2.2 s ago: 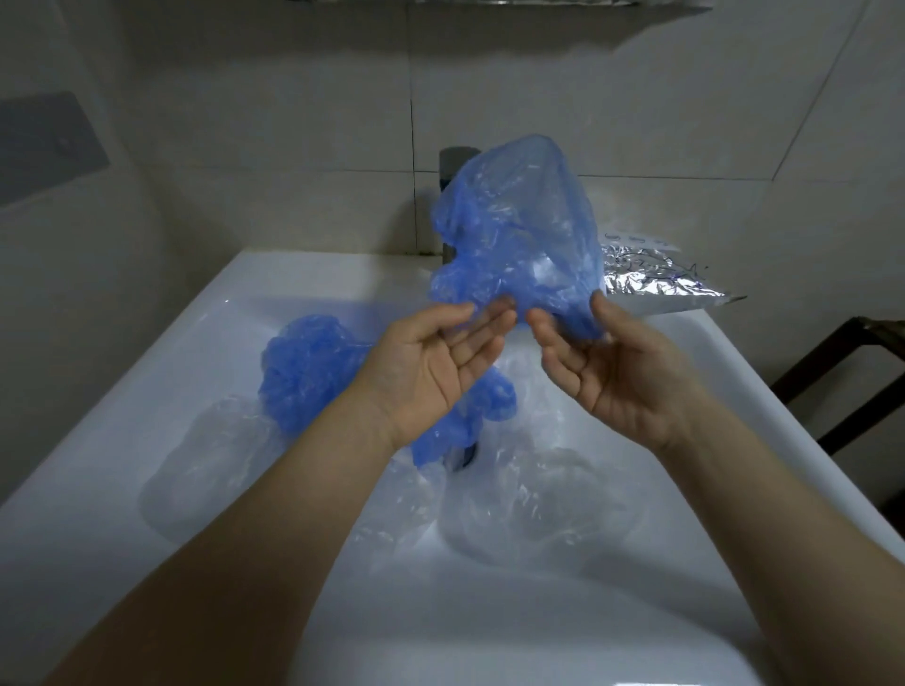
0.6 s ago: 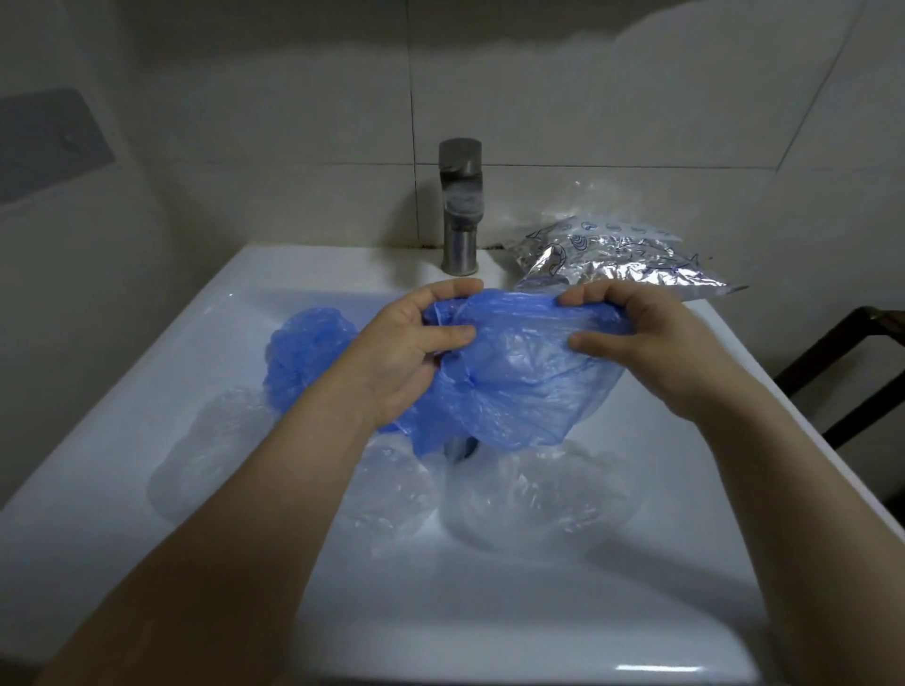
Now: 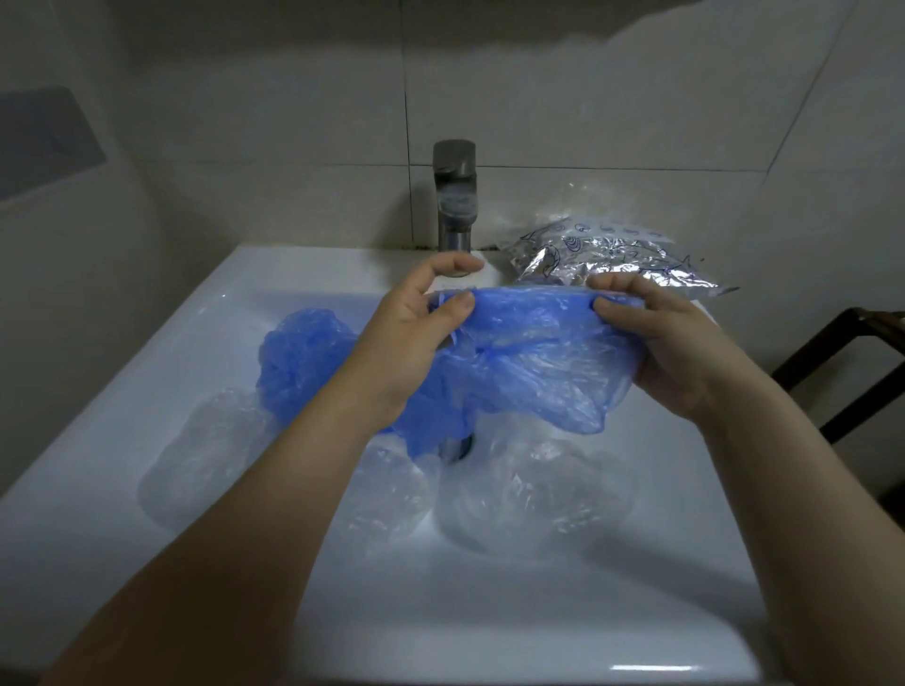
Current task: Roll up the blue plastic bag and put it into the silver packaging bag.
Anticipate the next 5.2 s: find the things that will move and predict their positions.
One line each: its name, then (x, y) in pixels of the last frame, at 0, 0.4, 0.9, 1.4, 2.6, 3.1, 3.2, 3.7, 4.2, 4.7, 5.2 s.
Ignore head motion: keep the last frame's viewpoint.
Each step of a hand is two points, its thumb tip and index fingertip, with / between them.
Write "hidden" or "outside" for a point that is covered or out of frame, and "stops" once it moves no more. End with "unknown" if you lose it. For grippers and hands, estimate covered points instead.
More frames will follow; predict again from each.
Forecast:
blue plastic bag: (537, 351) (535, 362) (527, 353) (535, 320) (512, 350) (519, 346) (523, 347) (512, 328) (491, 321) (463, 318) (473, 327)
left hand: (466, 295)/(490, 274) (500, 331)/(501, 326) (466, 344)/(490, 309) (475, 317)/(508, 302) (471, 330)/(478, 321) (492, 322)/(491, 344) (503, 322)/(469, 349) (485, 345)/(498, 307) (439, 283)/(445, 281) (474, 325)/(479, 332) (485, 337)/(490, 343)
right hand: (587, 305)/(588, 286) (545, 326)/(544, 328) (561, 325)/(558, 315) (582, 321)/(576, 309) (548, 341)/(547, 335) (560, 312)/(559, 339) (541, 314)/(545, 344) (544, 329)/(544, 319) (536, 334)/(544, 336) (489, 367)/(499, 363) (491, 366)/(500, 368)

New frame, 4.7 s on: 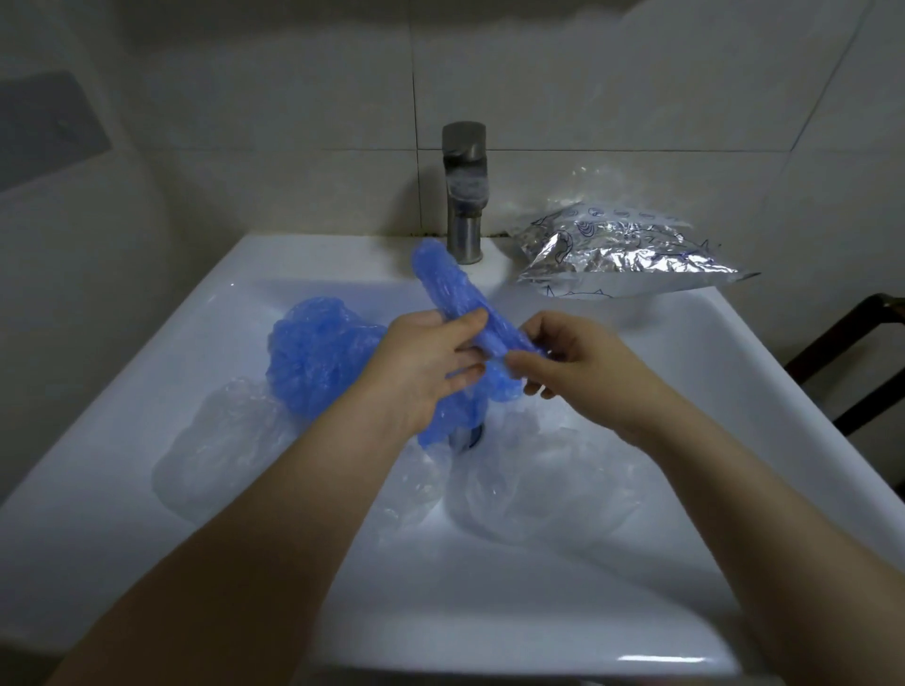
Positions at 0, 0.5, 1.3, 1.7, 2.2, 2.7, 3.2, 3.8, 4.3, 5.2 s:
blue plastic bag: (474, 306) (485, 314) (493, 313) (516, 316) (511, 322) (519, 331) (547, 365) (509, 334) (575, 288) (608, 371)
silver foil packaging bag: (622, 250) (622, 250) (622, 250) (622, 250) (622, 250) (622, 250) (622, 250) (622, 250) (622, 250) (613, 281)
left hand: (486, 312)/(490, 320) (497, 325)/(502, 331) (495, 312)/(511, 322) (505, 327)/(522, 337) (498, 320)/(521, 328) (513, 341)/(527, 329) (540, 369)/(543, 367) (493, 327)/(520, 335) (544, 283)/(553, 286) (561, 268)/(536, 257)
right hand: (501, 356)/(511, 351) (503, 354)/(512, 356) (505, 348)/(503, 332) (507, 346)/(529, 350) (512, 351)/(504, 329) (512, 341)/(521, 342) (538, 327)/(534, 322) (513, 358)/(500, 320) (577, 297)/(563, 265) (598, 361)/(598, 296)

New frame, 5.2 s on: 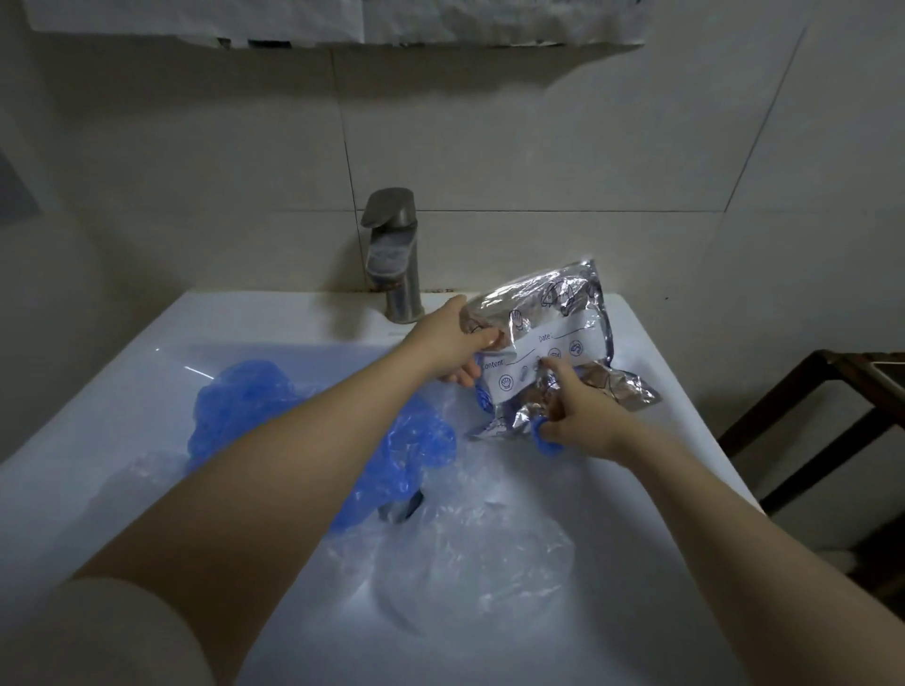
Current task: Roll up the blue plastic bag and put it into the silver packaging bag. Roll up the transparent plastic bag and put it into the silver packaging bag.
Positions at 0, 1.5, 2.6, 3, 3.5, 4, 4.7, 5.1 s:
silver foil packaging bag: (549, 344) (533, 240) (495, 278) stops
transparent plastic bag: (481, 563) (481, 563) (443, 414) (433, 420) (490, 342) (431, 440) (443, 385) (448, 398)
left hand: (496, 331)/(474, 317) (466, 194)/(466, 198) (393, 353)/(384, 374) (385, 369)/(398, 365) (442, 408)/(451, 395) (435, 449)/(422, 453) (381, 379)/(368, 371) (340, 373)/(342, 383)
right hand: (536, 426)/(538, 356) (511, 366)/(519, 378) (460, 368)/(465, 362) (440, 360)/(443, 317) (496, 358)/(472, 354) (490, 368)/(439, 347) (472, 380)/(476, 378) (526, 372)/(515, 378)

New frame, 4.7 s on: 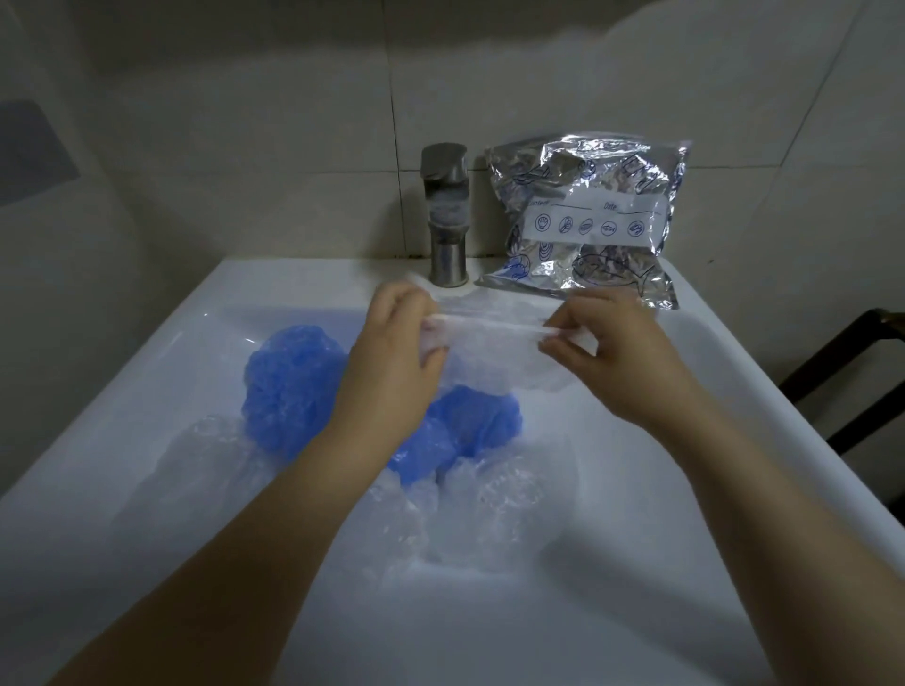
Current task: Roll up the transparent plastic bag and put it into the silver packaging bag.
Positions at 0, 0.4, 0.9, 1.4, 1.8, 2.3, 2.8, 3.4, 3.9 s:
transparent plastic bag: (502, 344) (503, 358) (506, 340) (506, 329) (601, 232) (475, 249) (508, 275) (495, 240) (503, 265)
left hand: (447, 335)/(437, 326) (398, 332)/(401, 342) (380, 300)/(377, 303) (379, 272)/(420, 268) (449, 279)/(495, 298) (420, 281)/(453, 271) (465, 332)/(472, 343) (447, 310)/(469, 300) (458, 322)/(469, 328)
right hand: (540, 334)/(543, 332) (589, 328)/(578, 335) (608, 286)/(584, 300) (619, 258)/(586, 255) (537, 313)/(524, 260) (533, 295)/(551, 282) (532, 317)/(534, 331) (557, 315)/(532, 301) (549, 318)/(547, 311)

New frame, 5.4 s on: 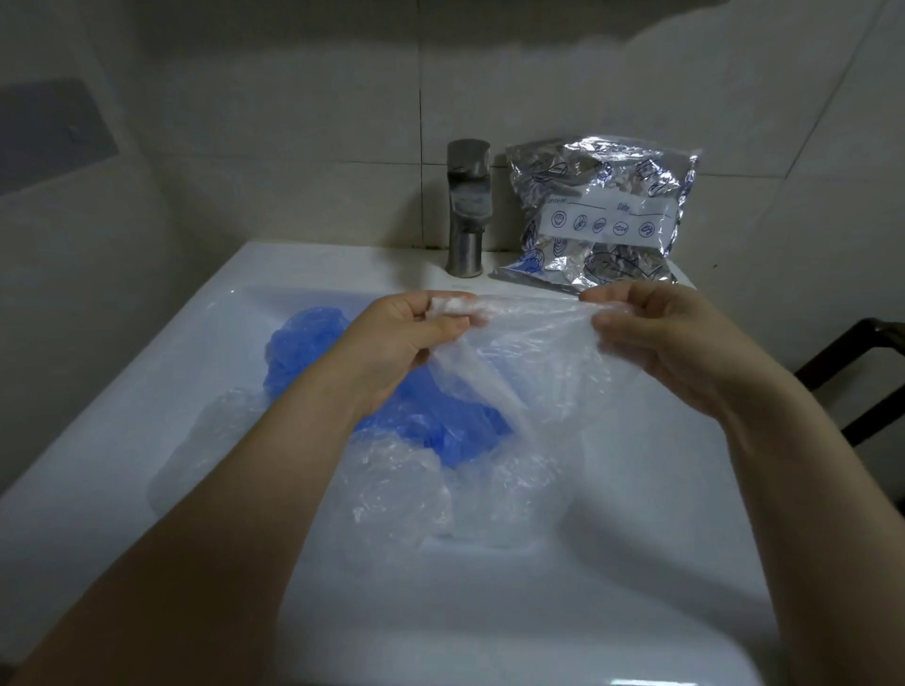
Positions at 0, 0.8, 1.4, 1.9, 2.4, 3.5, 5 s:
transparent plastic bag: (534, 354) (536, 360) (524, 341) (515, 334) (522, 344) (528, 350) (458, 303)
left hand: (467, 325)/(483, 304) (479, 307)/(497, 327) (481, 324)/(486, 300) (462, 291)/(471, 288) (495, 324)/(495, 300) (474, 334)/(504, 342) (507, 314)/(513, 335)
right hand: (586, 319)/(582, 307) (602, 316)/(587, 321) (573, 316)/(573, 319) (595, 318)/(574, 316) (568, 296)/(564, 323) (596, 338)/(572, 341) (497, 341)/(497, 366)

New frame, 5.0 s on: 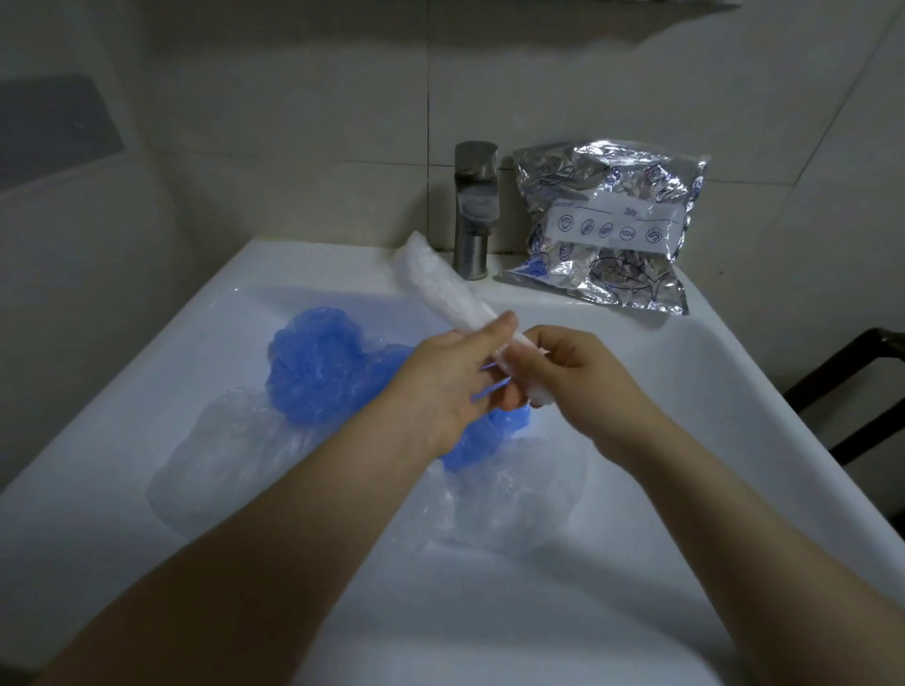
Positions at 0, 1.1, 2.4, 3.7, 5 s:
transparent plastic bag: (464, 306) (448, 293) (472, 310) (484, 327) (508, 354)
left hand: (514, 318)/(519, 339) (487, 313)/(505, 320) (483, 332)/(496, 338) (491, 340)/(498, 338) (504, 333)/(508, 328)
right hand: (503, 345)/(503, 371) (505, 365)/(498, 379) (490, 367)/(479, 357) (498, 370)/(487, 363) (507, 354)/(508, 353)

